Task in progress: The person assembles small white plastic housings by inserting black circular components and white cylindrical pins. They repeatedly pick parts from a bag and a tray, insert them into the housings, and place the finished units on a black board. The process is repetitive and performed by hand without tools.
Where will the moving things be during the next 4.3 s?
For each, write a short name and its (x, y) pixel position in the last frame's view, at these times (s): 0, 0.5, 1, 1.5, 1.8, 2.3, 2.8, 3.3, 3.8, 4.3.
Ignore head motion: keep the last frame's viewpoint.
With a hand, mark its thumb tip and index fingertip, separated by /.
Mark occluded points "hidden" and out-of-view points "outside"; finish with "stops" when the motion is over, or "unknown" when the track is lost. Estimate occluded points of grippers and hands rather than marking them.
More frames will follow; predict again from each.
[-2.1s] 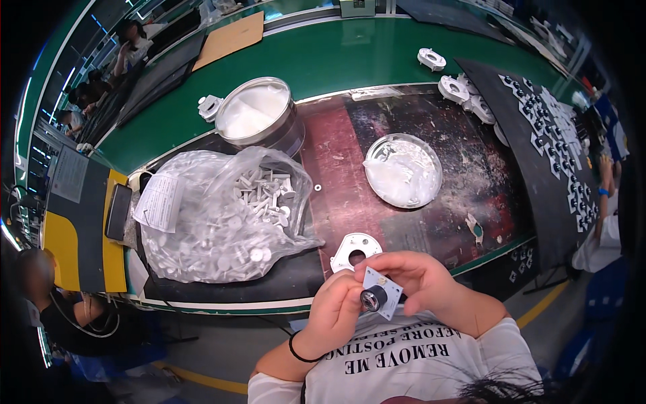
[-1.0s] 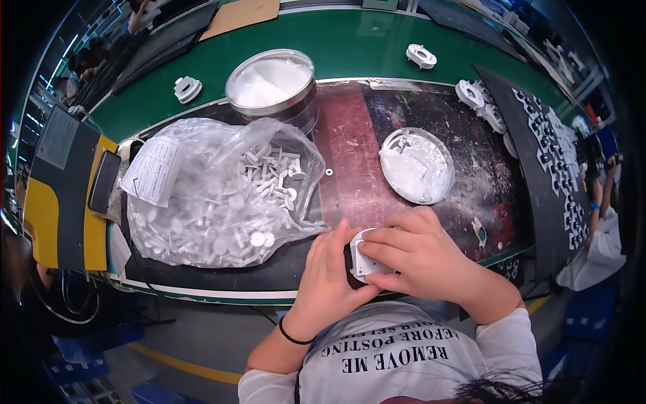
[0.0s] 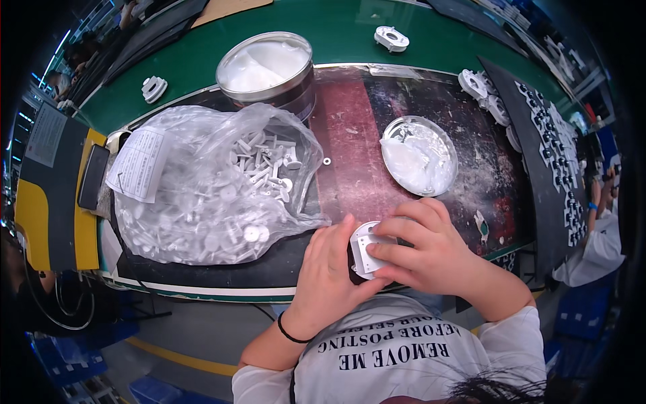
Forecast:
white pin with round head: hidden hidden hidden hidden hidden (342, 196) (435, 197) (446, 160) (449, 163) (454, 172)
white plastic housing: (392, 39) (392, 39) (352, 35) (422, 60) (441, 73) (444, 79) stops
left hand: (381, 278)/(349, 215) (383, 288)/(341, 215) (391, 293)/(348, 217) (367, 275)/(347, 229) (298, 166)/(297, 155) (331, 208)/(330, 202) (352, 255)/(347, 219) (325, 246)/(324, 226) (324, 247)/(322, 231) (325, 246)/(322, 231)
right hand: (384, 275)/(379, 250) (401, 145)/(399, 99) (337, 49)/(360, 20) (413, 72)/(419, 46) (430, 82)/(441, 51) (429, 230)/(426, 201) (442, 206)/(443, 195) (458, 168)/(454, 160) (460, 169)/(456, 161) (463, 176)/(463, 170)

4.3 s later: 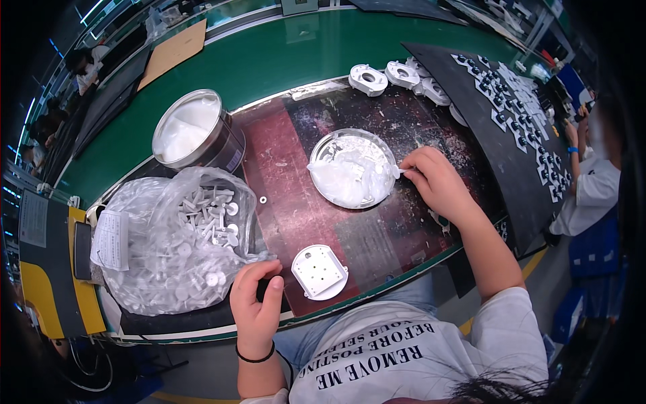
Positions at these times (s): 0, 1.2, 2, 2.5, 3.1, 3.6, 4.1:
white plastic housing: (320, 273) (317, 278) (311, 280) (308, 280) (310, 277) (298, 256) (331, 77)
square plate with black knob: (319, 272) (316, 276) (311, 278) (308, 277) (310, 276) (279, 248) (323, 67)
white pin with round head: (398, 172) (317, 249) (318, 246) (320, 244) (309, 254) (265, 214) (289, 66)
left hand: (279, 277)/(274, 264) (334, 298)/(287, 245) (334, 297)/(284, 243) (335, 299)/(282, 242) (336, 299)/(287, 241) (304, 298)/(219, 202) (319, 109)/(260, 59)
right hand: (408, 173)/(406, 166) (324, 256)/(316, 244) (325, 254)/(319, 243) (328, 252)/(321, 241) (392, 257)/(375, 233) (425, 242)/(419, 231) (435, 239)/(431, 232)

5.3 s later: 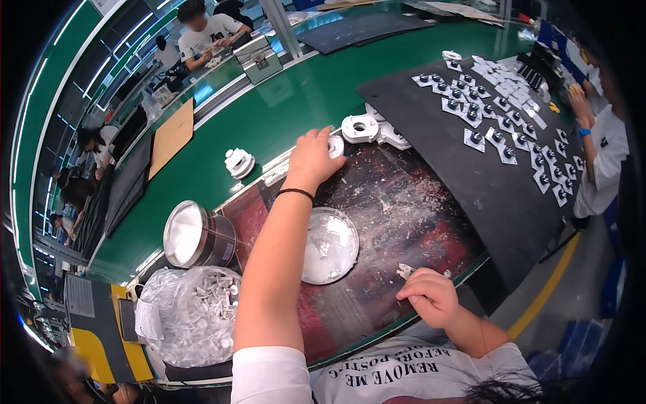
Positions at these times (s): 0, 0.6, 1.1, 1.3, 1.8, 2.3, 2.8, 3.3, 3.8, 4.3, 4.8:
white plastic housing: (332, 147) (284, 312) (313, 333) (311, 337) (321, 320) (322, 321) (322, 322) (322, 322) (318, 328) (314, 329) (310, 331)
square plate with black knob: (508, 155) (508, 155) (508, 155) (508, 155) (506, 151) (507, 150) (364, 334) (337, 362) (311, 336) (309, 331) (310, 330)
left hand: (345, 159)/(323, 126) (284, 331)/(267, 287) (334, 343)/(305, 336) (330, 347)/(304, 343) (340, 338)/(307, 326) (343, 343)/(299, 318) (342, 349)/(360, 337) (331, 361)/(358, 356) (338, 338)/(302, 325) (349, 340)/(306, 319) (349, 341)/(305, 316)
right hand: (410, 295)/(401, 294) (414, 292)/(405, 293) (424, 331)/(414, 332) (510, 261)/(512, 244) (498, 159)/(517, 138) (505, 160)/(518, 136) (384, 343)/(370, 305) (361, 379)/(339, 352) (340, 333)/(317, 324) (345, 335)/(331, 325) (346, 334)/(335, 326)

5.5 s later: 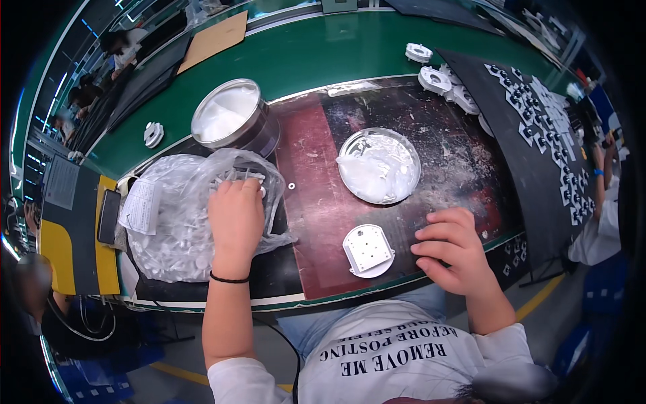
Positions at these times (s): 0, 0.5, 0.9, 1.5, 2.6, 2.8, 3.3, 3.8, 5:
white pin with round head: hidden (369, 255) (388, 269) (419, 169) (420, 180) (406, 198) (375, 223) (374, 225) (364, 228)
left hand: (257, 192)/(254, 187) (358, 259)/(349, 258) (379, 279)/(377, 277) (333, 267)/(334, 260) (336, 268)/(337, 260) (351, 275)/(337, 246) (373, 281)/(335, 222) stops
right hand: (421, 263)/(417, 251) (398, 270)/(393, 241) (381, 279)/(368, 253) (430, 173)/(428, 166) (430, 184)/(424, 173) (406, 207)/(399, 197) (371, 232)/(364, 222) (370, 233)/(363, 223) (400, 233)/(374, 223)

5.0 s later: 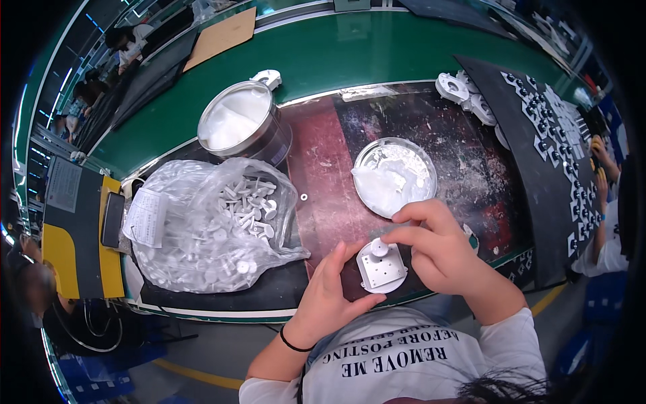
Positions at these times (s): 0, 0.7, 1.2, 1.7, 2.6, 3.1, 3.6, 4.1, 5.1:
white plastic housing: (382, 269) (381, 267) (381, 267) (381, 267) (383, 268) (399, 227) (355, 60) (309, 75) (309, 75)
square plate with black knob: (383, 269) (381, 267) (381, 267) (381, 267) (382, 266) (396, 215) (356, 55) (308, 68) (308, 68)
white pin with round head: (378, 246) (375, 250) (375, 250) (375, 250) (375, 248) (387, 193) (352, 46) (306, 58) (306, 58)
white plastic housing: (266, 80) (266, 80) (266, 80) (215, 93) (305, 271) (325, 273) (332, 268) (330, 275) (351, 287)
left hand: (381, 296)/(344, 237) (365, 306)/(335, 245) (190, 106)/(190, 94) (209, 118)/(204, 105) (302, 291)/(284, 249) (330, 294)/(313, 257) (339, 295)/(318, 254) (338, 300)/(313, 263) (351, 280)/(351, 254)
right hand: (415, 251)/(389, 241) (431, 247)/(415, 238) (440, 258)/(441, 244) (439, 256)/(442, 234) (369, 303)/(403, 231) (397, 258)/(421, 160) (348, 75)/(376, 42) (379, 162)/(376, 112) (382, 299)/(381, 263)

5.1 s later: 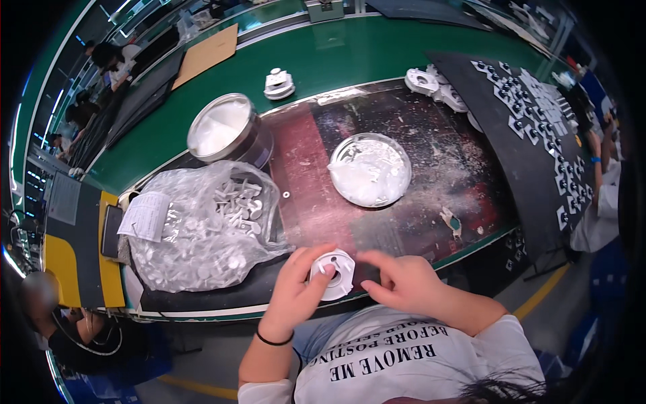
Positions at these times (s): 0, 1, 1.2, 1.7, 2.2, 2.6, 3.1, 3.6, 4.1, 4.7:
white plastic housing: (332, 274) (338, 249) (338, 249) (338, 249) (338, 249) (338, 249) (338, 249) (340, 255) (344, 253) (345, 252)
square plate with black knob: (562, 217) (562, 217) (562, 217) (554, 218) (489, 252) (387, 272) (394, 284) (343, 252) (350, 250) (349, 252)
left hand: (334, 270)/(332, 246) (252, 241)/(243, 221) (260, 244)/(253, 224) (258, 248)/(250, 229) (360, 278)/(362, 260) (367, 284)/(371, 286) (360, 285)/(358, 270) (350, 273)/(306, 211) (364, 273)/(314, 222) (365, 274)/(314, 222)
right hand: (367, 287)/(362, 253) (499, 292)/(503, 284) (560, 241)/(569, 234) (553, 228)/(573, 212) (522, 277)/(489, 193) (400, 300)/(429, 225) (397, 312)/(383, 263) (349, 269)/(334, 242) (364, 267)/(351, 251) (363, 270)/(350, 255)

